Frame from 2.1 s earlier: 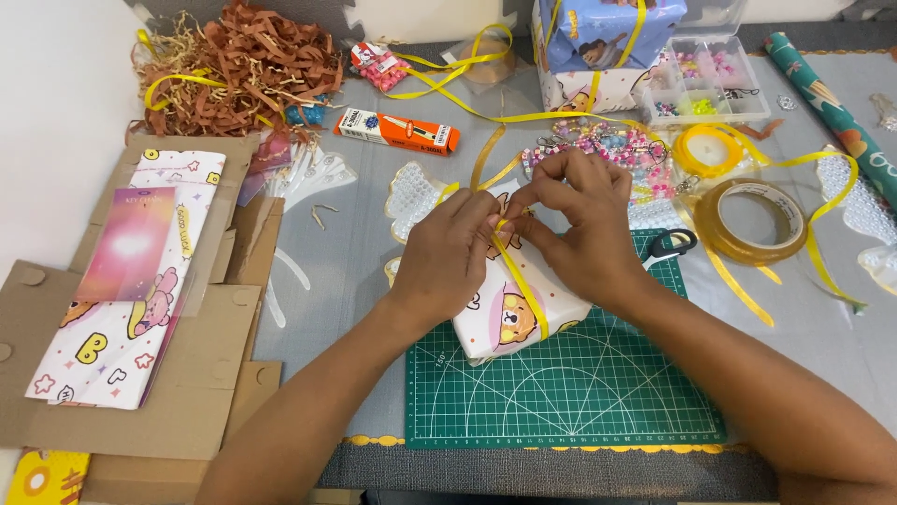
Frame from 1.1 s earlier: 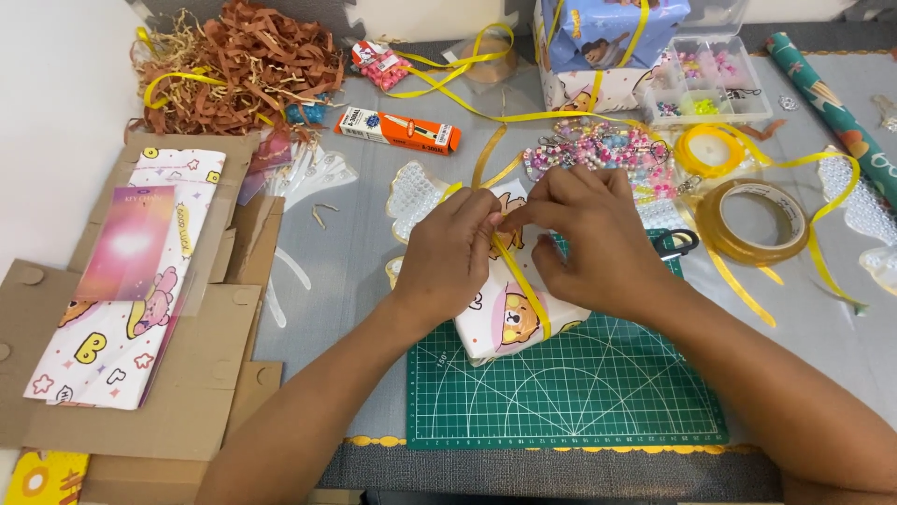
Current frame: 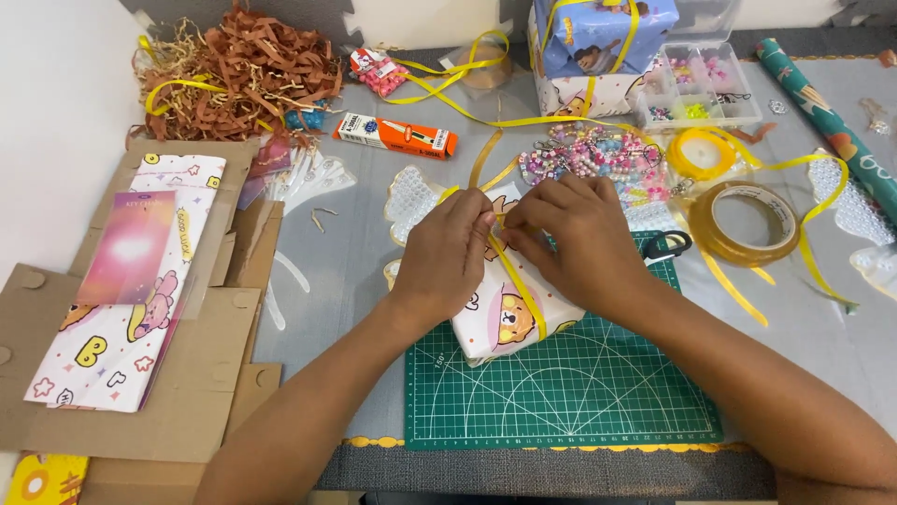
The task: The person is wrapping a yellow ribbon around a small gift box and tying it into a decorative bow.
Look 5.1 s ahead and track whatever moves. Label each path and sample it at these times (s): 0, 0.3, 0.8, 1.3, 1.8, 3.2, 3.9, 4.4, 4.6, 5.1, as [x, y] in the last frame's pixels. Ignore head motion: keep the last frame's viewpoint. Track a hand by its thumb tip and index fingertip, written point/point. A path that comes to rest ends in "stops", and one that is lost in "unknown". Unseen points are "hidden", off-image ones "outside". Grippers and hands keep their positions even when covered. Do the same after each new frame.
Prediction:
yellow ribbon tied into a bow: [493, 231] [487, 236] [488, 235] [493, 230] [490, 228] [477, 221] [479, 224] [491, 225] [492, 224] [494, 243]
left hand: [487, 211]/[491, 217] [467, 211]/[464, 171] [470, 212]/[465, 175] [477, 225]/[465, 180] [478, 229]/[466, 180] [459, 216]/[465, 220] [482, 222]/[490, 224] [493, 210]/[495, 199] [494, 211]/[497, 202] [493, 214]/[488, 211]
right hand: [510, 234]/[509, 226] [517, 237]/[498, 236] [541, 240]/[532, 240] [499, 226]/[492, 232] [494, 219]/[484, 211] [502, 225]/[504, 189] [499, 224]/[487, 208] [502, 223]/[484, 205] [502, 224]/[483, 209] [495, 215]/[486, 215]

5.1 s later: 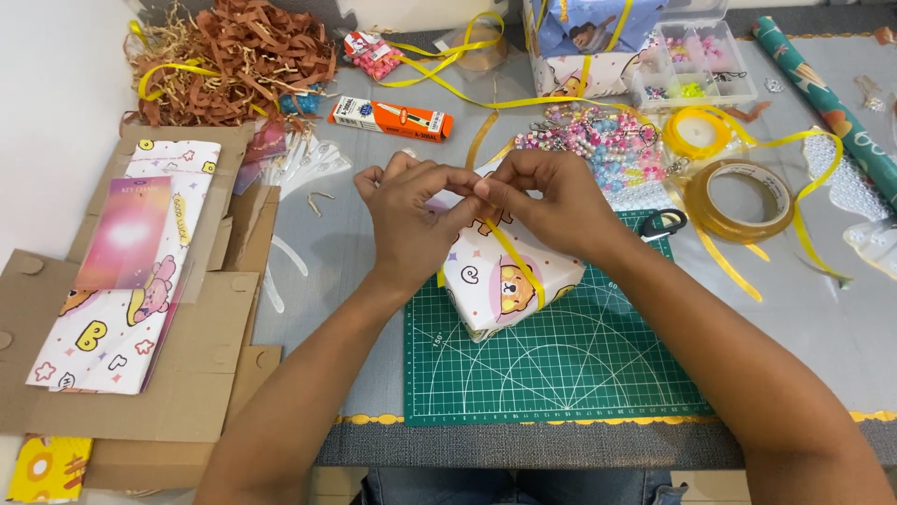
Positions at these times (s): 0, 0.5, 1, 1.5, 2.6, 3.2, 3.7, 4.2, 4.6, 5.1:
yellow ribbon tied into a bow: [488, 220] [490, 205] [485, 206] [482, 206] [484, 208] [482, 205] [482, 206] [476, 200] [483, 206] [484, 206]
left hand: [486, 191]/[481, 188] [486, 199]/[477, 194] [477, 191]/[475, 198] [471, 189]/[473, 203] [478, 196]/[475, 209] [472, 193]/[475, 206] [470, 192]/[468, 203] [449, 179]/[455, 188] stops
right hand: [488, 193]/[479, 193] [493, 182]/[486, 186] [494, 181]/[491, 182] [491, 197]/[480, 186] [498, 199]/[492, 202] [486, 212]/[488, 205] [501, 199]/[504, 203] [532, 215]/[537, 218] [543, 235]/[544, 239] [538, 239]/[538, 237]

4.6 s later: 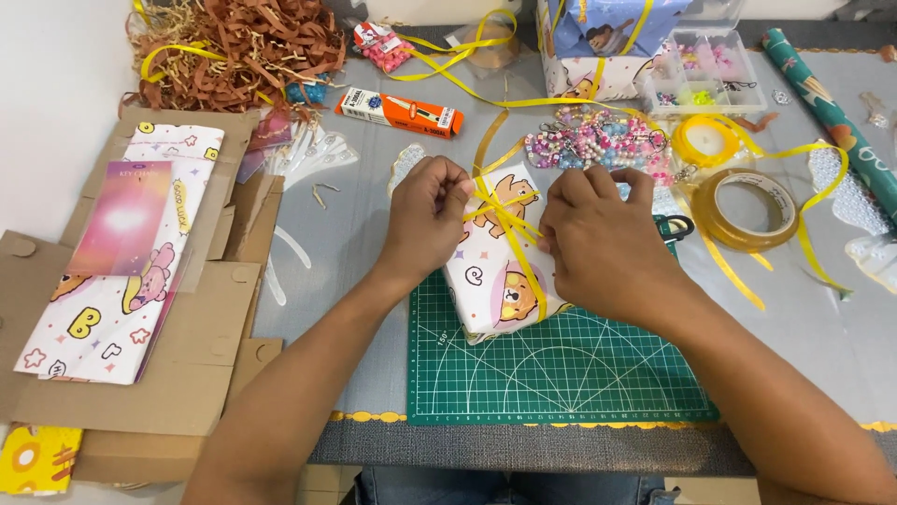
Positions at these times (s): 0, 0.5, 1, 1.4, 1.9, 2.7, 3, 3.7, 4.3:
small gift box in white bear-print paper: [505, 254] [505, 254] [508, 250] [486, 202] [480, 175] [484, 193] [483, 189] [499, 120] [502, 120]
yellow ribbon tied into a bow: [495, 205] [496, 205] [497, 205] [491, 172] [489, 157] [485, 168] [486, 163] [504, 104] [514, 110]
left hand: [465, 180]/[469, 190] [466, 181]/[470, 188] [480, 187]/[429, 154] [469, 199]/[390, 102] [488, 187]/[474, 187] [466, 186]/[481, 161] [474, 179]/[459, 100] [482, 217]/[415, 116] [489, 220]/[417, 131]
right hand: [555, 237]/[555, 241] [550, 241]/[549, 238] [555, 188]/[562, 207] [504, 223]/[520, 151] [503, 211]/[523, 155] [514, 204]/[512, 159] [519, 200]/[517, 164] [517, 198]/[513, 141] [519, 195]/[535, 129]

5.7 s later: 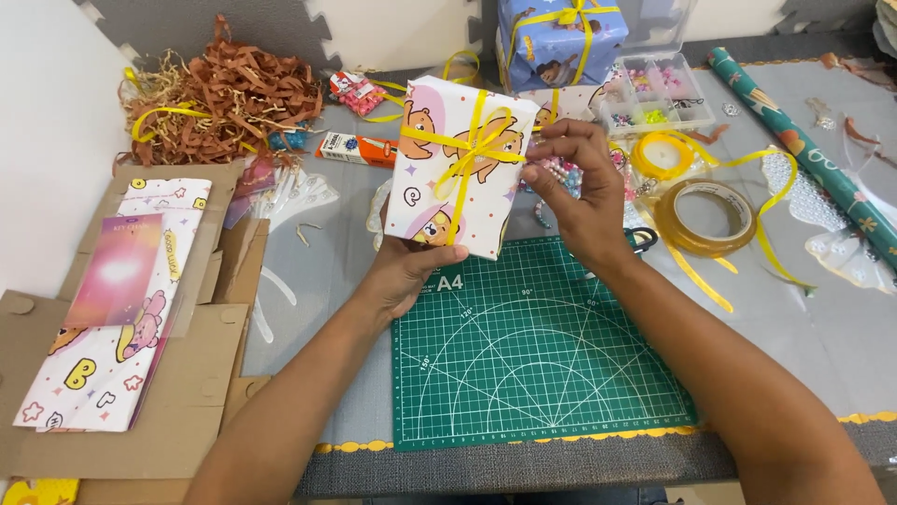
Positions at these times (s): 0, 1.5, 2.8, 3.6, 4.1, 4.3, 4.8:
small gift box in white bear-print paper: [460, 168] [469, 220] [461, 197] outside outside outside outside
yellow ribbon tied into a bow: [471, 150] [481, 196] [479, 215] outside outside outside outside
left hand: [477, 252]/[427, 182] [469, 268]/[451, 203] [386, 196]/[406, 179] [367, 186]/[384, 186] [374, 186]/[379, 192] stops
right hand: [530, 164]/[529, 154] [553, 158]/[536, 121] [529, 190]/[512, 153] outside outside outside outside

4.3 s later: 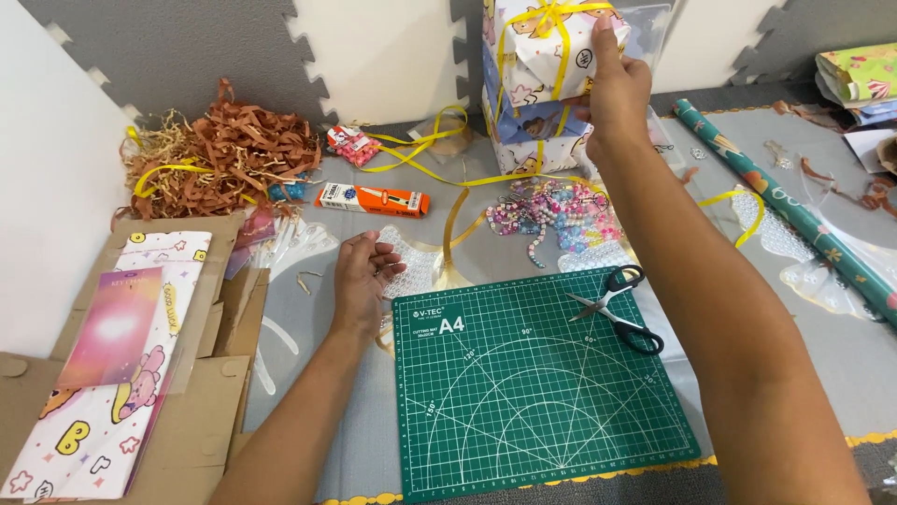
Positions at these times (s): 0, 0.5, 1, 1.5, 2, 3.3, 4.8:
small gift box in white bear-print paper: [551, 50] [547, 46] [546, 45] [541, 46] [546, 45] [543, 80] [543, 80]
yellow ribbon tied into a bow: [548, 14] [540, 12] [543, 14] [535, 12] [541, 11] [537, 64] [537, 64]
left hand: [372, 232]/[377, 236] [373, 234]/[377, 236] [373, 235]/[376, 236] [373, 234]/[378, 235] [373, 234]/[378, 235] [387, 246]/[375, 240] [120, 313]/[55, 310]
right hand: [602, 26]/[601, 58] [586, 23]/[602, 61] [514, 80]/[587, 17] [526, 71]/[546, 28] [532, 71]/[554, 27] [459, 219]/[498, 140] [420, 338]/[420, 301]

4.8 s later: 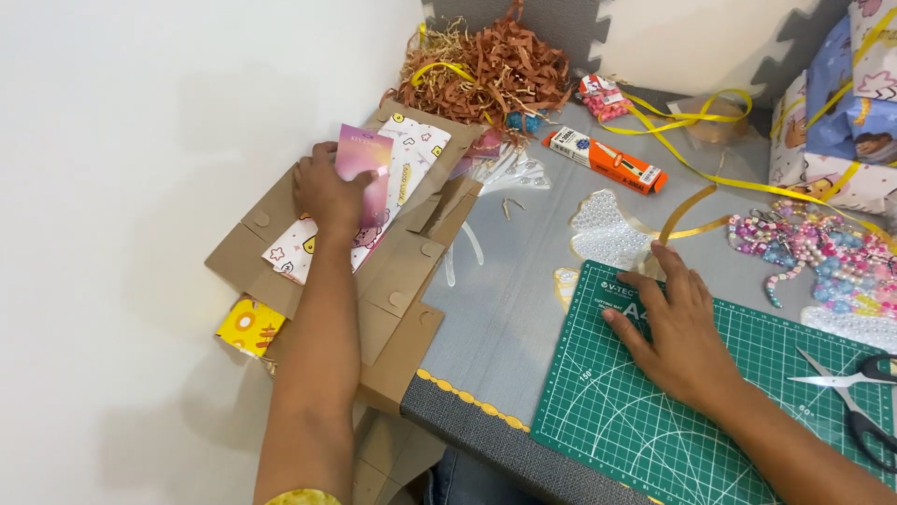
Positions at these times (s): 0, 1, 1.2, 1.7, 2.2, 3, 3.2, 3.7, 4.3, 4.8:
pink keychain backing card: [364, 174] [324, 44] [336, 7] [616, 271] [619, 283] [634, 314] [640, 321] [639, 319] [634, 326] [627, 335]
left hand: [368, 172]/[333, 151] [303, 34]/[300, 16] [317, 2]/outside [581, 232]/[581, 220] [610, 244]/[612, 248] [635, 270]/[629, 270] [641, 278]/[635, 271] [640, 285]/[637, 260] [640, 283]/[639, 258] [621, 290]/[623, 291]
right hand: [604, 311]/[616, 277] [610, 318]/[618, 282] [611, 320]/[618, 282] [652, 292]/[647, 265] [640, 295]/[633, 294] [657, 278]/[649, 273] [663, 279]/[657, 275] [663, 277]/[655, 285] [666, 282]/[656, 297] [656, 290]/[653, 301]

